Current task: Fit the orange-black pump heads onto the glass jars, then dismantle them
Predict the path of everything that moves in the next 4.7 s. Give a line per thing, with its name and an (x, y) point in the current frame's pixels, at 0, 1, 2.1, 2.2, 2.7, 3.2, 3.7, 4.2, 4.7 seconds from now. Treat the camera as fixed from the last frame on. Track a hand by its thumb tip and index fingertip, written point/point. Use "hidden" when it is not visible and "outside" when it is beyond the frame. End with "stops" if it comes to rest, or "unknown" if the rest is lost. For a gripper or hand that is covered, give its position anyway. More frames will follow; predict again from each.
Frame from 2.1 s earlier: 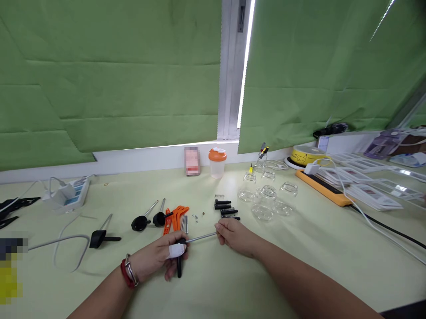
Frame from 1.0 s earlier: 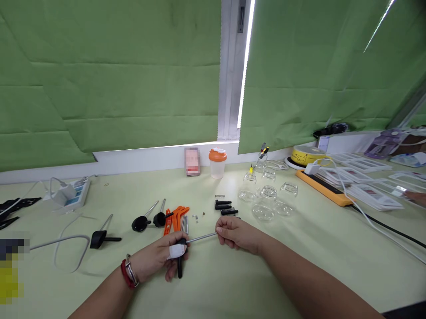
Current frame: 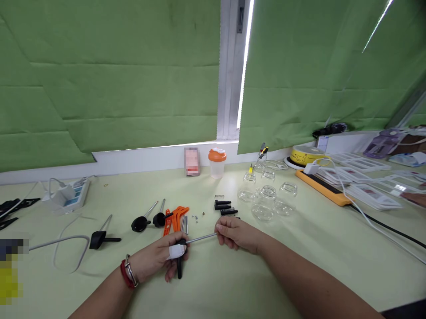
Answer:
right hand: (216, 227)/(220, 236) (217, 234)/(218, 235) (218, 234)/(218, 236) (219, 237)/(218, 235) (216, 231)/(220, 240) (219, 236)/(219, 236) (216, 232)/(221, 241) (217, 237)/(219, 237) (218, 236)/(220, 240)

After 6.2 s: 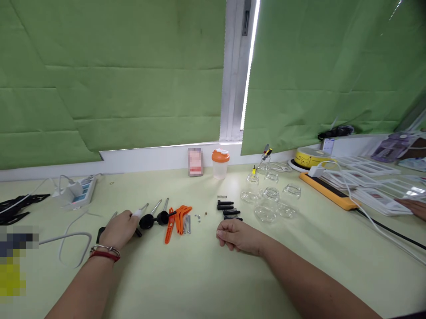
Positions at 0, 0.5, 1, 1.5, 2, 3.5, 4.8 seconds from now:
black pump head with metal stem: (101, 234) (107, 232) (112, 231) (156, 225) (180, 246) (183, 252) (186, 249)
left hand: (137, 216)/(135, 224) (124, 211)/(119, 216) (117, 225)/(114, 219) (165, 219)/(162, 202) (187, 248)/(197, 233) (188, 255)/(190, 253) (190, 251)/(192, 248)
right hand: (218, 233)/(220, 240) (218, 233)/(221, 240) (218, 233)/(221, 239) (214, 232)/(209, 224) (212, 228)/(202, 219) (223, 235)/(224, 236) (219, 240)/(221, 236)

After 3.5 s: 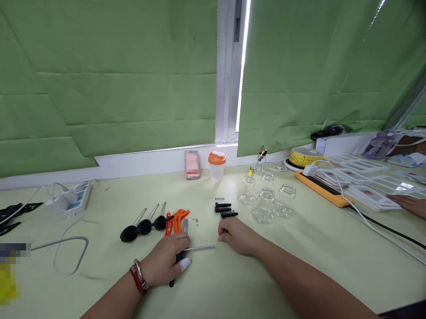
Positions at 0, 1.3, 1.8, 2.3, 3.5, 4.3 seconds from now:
black pump head with metal stem: (180, 257) (182, 254) (182, 254) (183, 255) (182, 248) (183, 248)
left hand: (186, 260)/(188, 257) (189, 255)/(190, 253) (189, 256)/(189, 254) (188, 258)/(195, 253) (192, 252)/(190, 247) (193, 252)/(190, 248)

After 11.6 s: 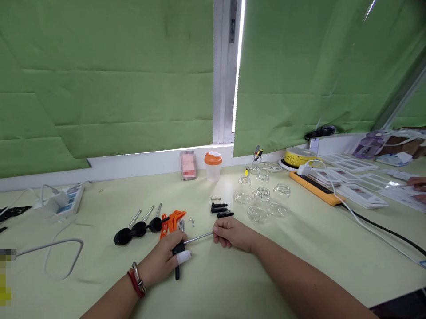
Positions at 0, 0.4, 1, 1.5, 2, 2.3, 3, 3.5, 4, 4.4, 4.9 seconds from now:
black pump head with metal stem: (179, 248) (179, 248) (179, 248) (179, 248) (179, 247) (179, 248) (178, 248) (178, 248) (159, 236) (102, 222) (107, 232)
small brownish cap nut: hidden hidden hidden hidden hidden hidden hidden hidden (193, 206) (125, 194) (130, 212)
left hand: (189, 252)/(186, 249) (189, 252)/(186, 249) (189, 252)/(186, 249) (189, 251)/(186, 249) (189, 252)/(186, 249) (188, 252)/(186, 249) (189, 252)/(186, 249) (188, 252)/(186, 250) (170, 233)/(170, 226) (114, 215)/(108, 213) (118, 228)/(115, 226)
right hand: (212, 228)/(216, 239) (214, 233)/(214, 233) (213, 232)/(216, 235) (212, 228)/(216, 239) (214, 237)/(214, 234) (212, 233)/(215, 236) (212, 232)/(214, 242) stops

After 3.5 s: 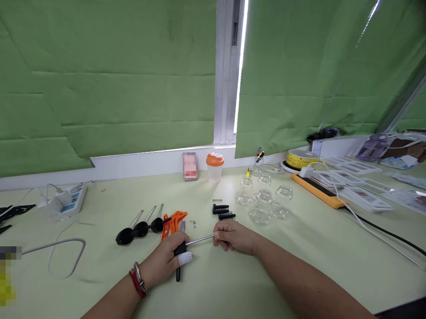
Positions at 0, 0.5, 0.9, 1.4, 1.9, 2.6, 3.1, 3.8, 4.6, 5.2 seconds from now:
black pump head with metal stem: (180, 249) (161, 236) (105, 221) (110, 232) (110, 232) (108, 237) stops
black plastic pump tube: hidden hidden hidden hidden hidden hidden hidden (227, 223) (203, 250) (186, 256)
small brownish cap nut: hidden (195, 207) (128, 194) (132, 212) stops
left hand: (190, 253)/(188, 251) (172, 234)/(172, 227) (117, 215)/(111, 213) (120, 228)/(118, 226) (121, 224)/(117, 226) (168, 230)/(175, 219) (167, 231)/(174, 218) (168, 231)/(177, 218) (197, 258)/(211, 245) (196, 259)/(193, 261)
right hand: (215, 234)/(217, 243) (213, 228)/(216, 244) (213, 231)/(217, 244) (214, 231)/(217, 244) (214, 231)/(217, 244) (214, 231)/(217, 244) (214, 232)/(217, 244) (231, 221)/(231, 219) (208, 257)/(206, 255) (232, 221)/(226, 222)

